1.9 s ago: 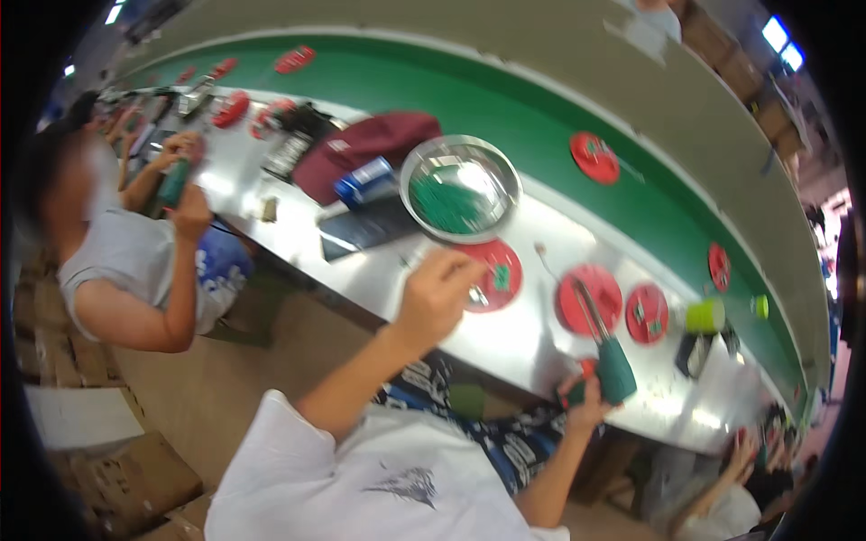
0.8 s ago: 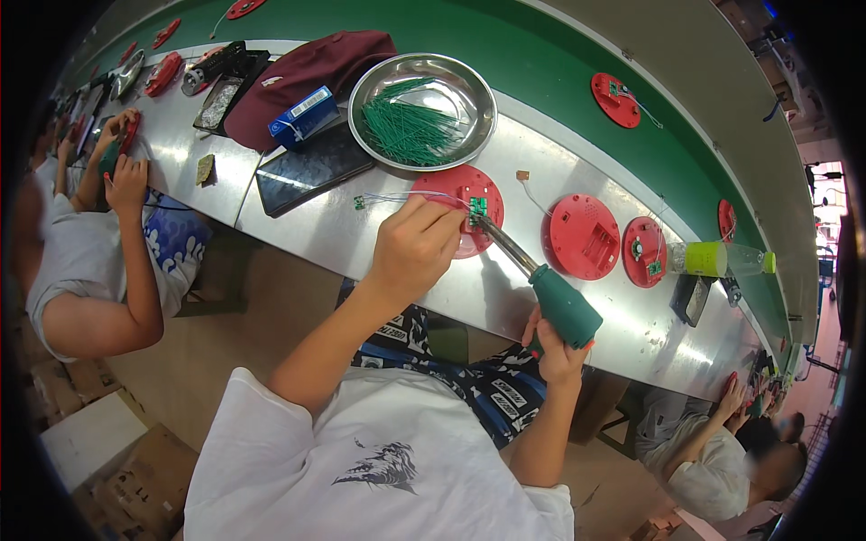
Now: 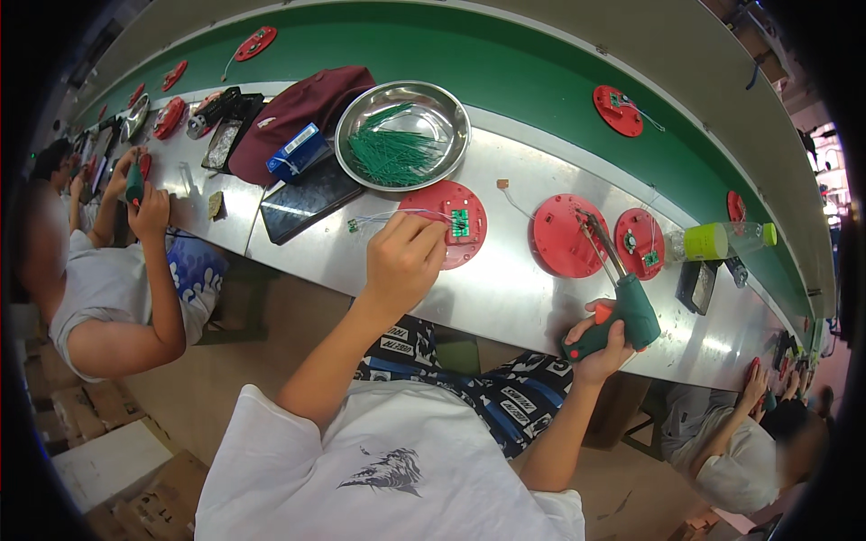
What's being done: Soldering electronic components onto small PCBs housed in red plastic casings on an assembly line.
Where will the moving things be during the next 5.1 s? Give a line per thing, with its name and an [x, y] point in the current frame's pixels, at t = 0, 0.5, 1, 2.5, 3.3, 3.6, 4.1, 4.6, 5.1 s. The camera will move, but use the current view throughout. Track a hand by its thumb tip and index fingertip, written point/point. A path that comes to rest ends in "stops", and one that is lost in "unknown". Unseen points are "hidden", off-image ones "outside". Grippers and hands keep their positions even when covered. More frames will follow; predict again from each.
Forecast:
green soldering gun: [632, 308] [640, 324] [637, 361] [655, 335] [629, 312] [629, 310] [629, 311] [627, 312] [622, 308]
red round casing with circuit board: [444, 225] [445, 218] [540, 70] [607, 90] stops
left hand: [440, 238]/[445, 230] [456, 250]/[464, 203] [618, 112]/[624, 87] [427, 183]/[423, 171] [359, 95]/[359, 94] [377, 103]/[377, 93] stops
right hand: [623, 320]/[608, 300] [627, 330]/[615, 308] [626, 365]/[615, 332] [647, 336]/[630, 316] [619, 310]/[610, 299] [619, 307]/[610, 297] [619, 309]/[610, 299] [617, 310]/[610, 297] [611, 307]/[607, 293]

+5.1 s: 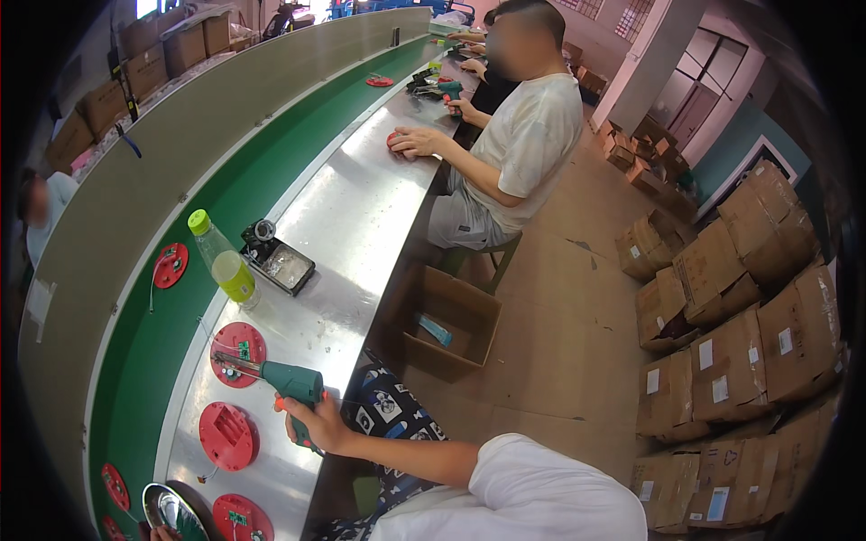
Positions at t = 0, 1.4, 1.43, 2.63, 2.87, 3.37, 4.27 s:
green soldering gun: [292, 383] [291, 381] [292, 380] [312, 366] [313, 364] [316, 367] [308, 451]
red round casing with circuit board: [115, 487] [115, 487] [115, 487] [115, 487] [132, 403] [155, 401] [190, 456]
left hand: [159, 530]/[155, 526] [162, 527]/[161, 525] [162, 527]/[161, 525] [130, 486]/[130, 483] [117, 426]/[119, 426] [136, 409]/[142, 411] [251, 533]/[244, 531]
right hand: [286, 401]/[278, 398] [286, 398]/[281, 398] [287, 398]/[281, 398] [310, 381]/[298, 381] [309, 382]/[298, 381] [311, 386]/[298, 383] [316, 475]/[302, 462]

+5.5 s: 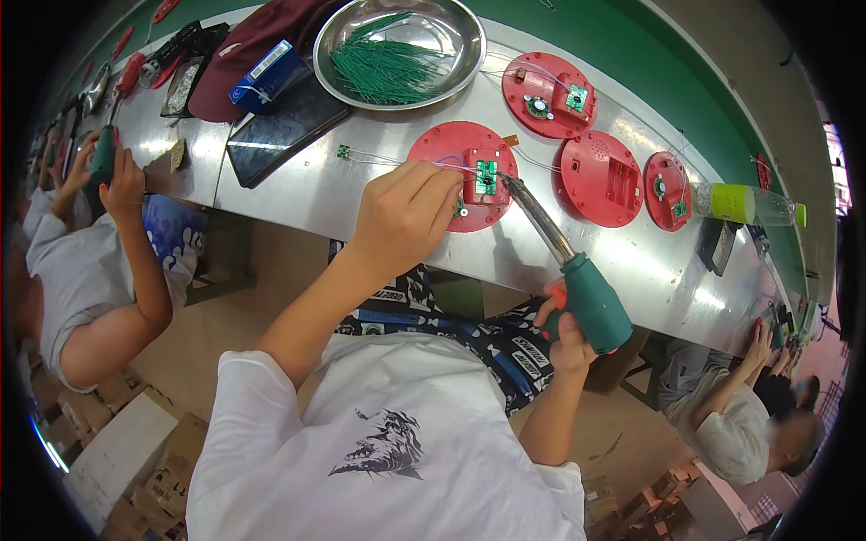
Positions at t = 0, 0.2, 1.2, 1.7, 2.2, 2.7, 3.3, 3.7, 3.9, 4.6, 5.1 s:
green soldering gun: [593, 302] [596, 303] [564, 313] [569, 303] [618, 313] [663, 316] [654, 285] [654, 295] [654, 294] [654, 290] [649, 288]
red round casing with circuit board: [463, 174] [463, 174] [463, 174] [463, 174] [463, 174] [486, 179] outside [694, 73] stops
red round casing with circuit board: outside outside outside outside outside outside outside [689, 66] [682, 60] [625, 38] [555, 126]
left hand: [454, 189]/[457, 180] [454, 189]/[458, 179] [451, 193]/[461, 179] [453, 193]/[458, 182] [451, 193]/[457, 183] [462, 209]/[484, 145] outside [617, 26]/[618, 11] [611, 21]/[611, 12] [579, 2]/outside [524, 86]/[541, 63]
right hand: [560, 317]/[563, 277] [561, 316]/[564, 275] [527, 319]/[534, 304] [532, 316]/[537, 297] [587, 322]/[586, 282] [645, 317]/[649, 286] [645, 281]/[642, 271] [648, 289]/[647, 279] [646, 288]/[646, 278] [647, 284]/[645, 275] [641, 282]/[642, 275]

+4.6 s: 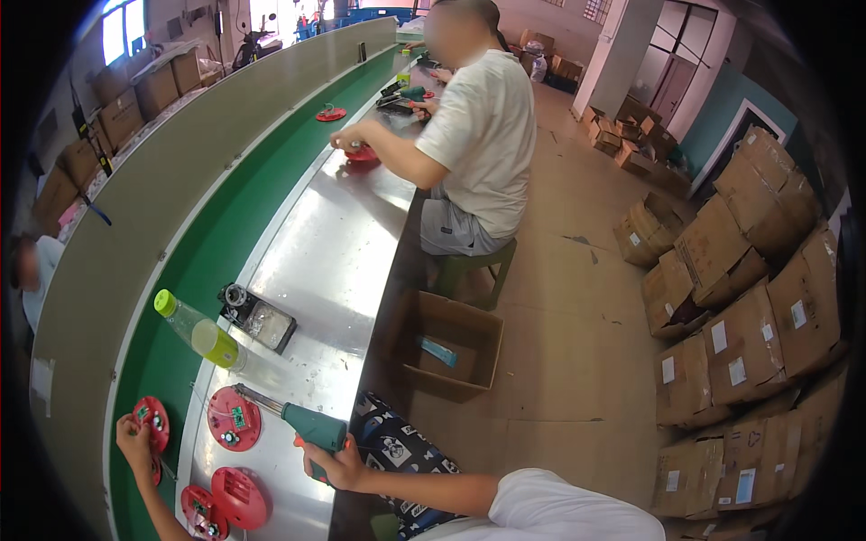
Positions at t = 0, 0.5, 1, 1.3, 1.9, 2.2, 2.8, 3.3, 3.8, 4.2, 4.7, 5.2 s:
green soldering gun: [314, 427] [314, 432] [318, 405] [322, 398] [317, 401] [316, 402] [316, 400] [316, 402] [317, 401] [314, 417] [329, 506] [324, 505]
red round casing with circuit board: [150, 423] [219, 535] outside outside stops
left hand: [141, 427]/[137, 435] [207, 537]/[190, 526] outside outside outside outside outside outside outside outside outside outside
right hand: [305, 447]/[301, 444] [307, 449]/[303, 446] [315, 419]/[306, 418] [318, 413]/[309, 416] [314, 417]/[307, 417] [313, 418]/[306, 417] [316, 415]/[307, 418] [316, 417]/[307, 418] [316, 417]/[307, 418] [316, 437]/[304, 429] [345, 526]/[331, 519] [341, 526]/[327, 519]

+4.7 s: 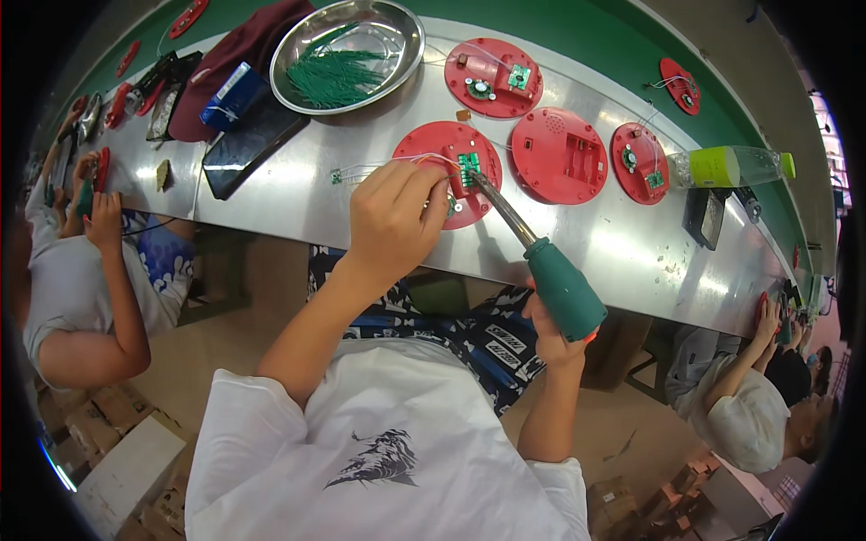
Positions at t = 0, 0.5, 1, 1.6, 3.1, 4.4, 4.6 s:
green soldering gun: [563, 287] [574, 287] [590, 273] [601, 291] [606, 292] [666, 276] [639, 253]
red round casing with circuit board: [448, 173] [448, 173] [448, 173] [448, 173] [448, 173] [777, 71] [837, 227]
left hand: [441, 184]/[440, 177] [447, 187]/[442, 182] [445, 186]/[443, 181] [444, 185]/[446, 177] [446, 192]/[452, 179] outside [566, 6]/outside
right hand: [528, 301]/[537, 282] [537, 302]/[542, 281] [558, 298]/[561, 260] [568, 309]/[574, 264] [572, 308]/[578, 262] [651, 269]/[642, 254] [624, 245]/[618, 230]

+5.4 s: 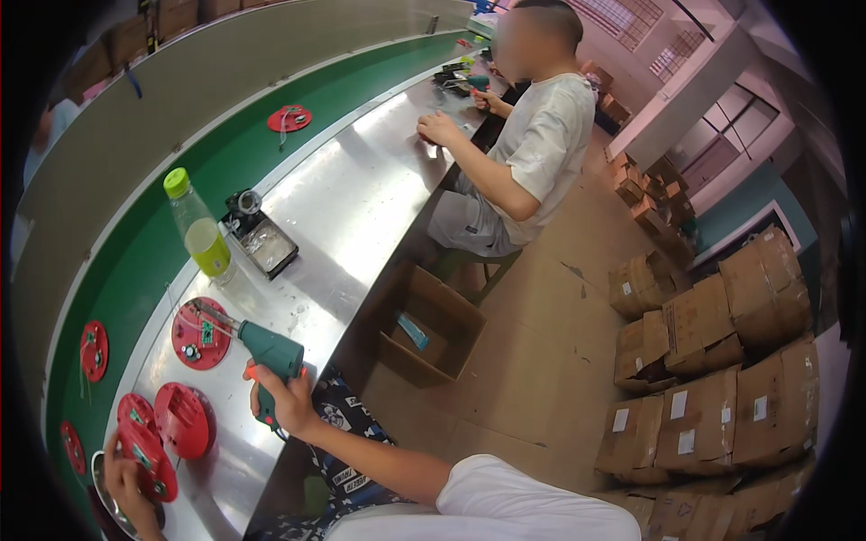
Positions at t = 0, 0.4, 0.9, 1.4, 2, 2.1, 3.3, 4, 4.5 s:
green soldering gun: [271, 349] [275, 347] [273, 347] [276, 345] [276, 342] [273, 344] [283, 329] stops
red round casing with circuit board: [149, 463] [192, 498] [195, 488] stops
red round casing with circuit board: [72, 448] [72, 448] [72, 448] [72, 448] [72, 448] [72, 448] [72, 448] [84, 411] [108, 445]
left hand: [124, 461]/[129, 463] [176, 501]/[176, 501] [115, 501]/[107, 495] [130, 503]/[123, 496] [114, 490]/[110, 486] [114, 492]/[109, 488] [82, 383]/[71, 381] [104, 363]/[103, 360] [134, 372]/[125, 353]
right hand: [258, 367]/[249, 365] [264, 364]/[253, 363] [261, 363]/[252, 363] [263, 362]/[254, 361] [266, 360]/[257, 358] [264, 361]/[255, 359] [282, 340]/[267, 350] stops

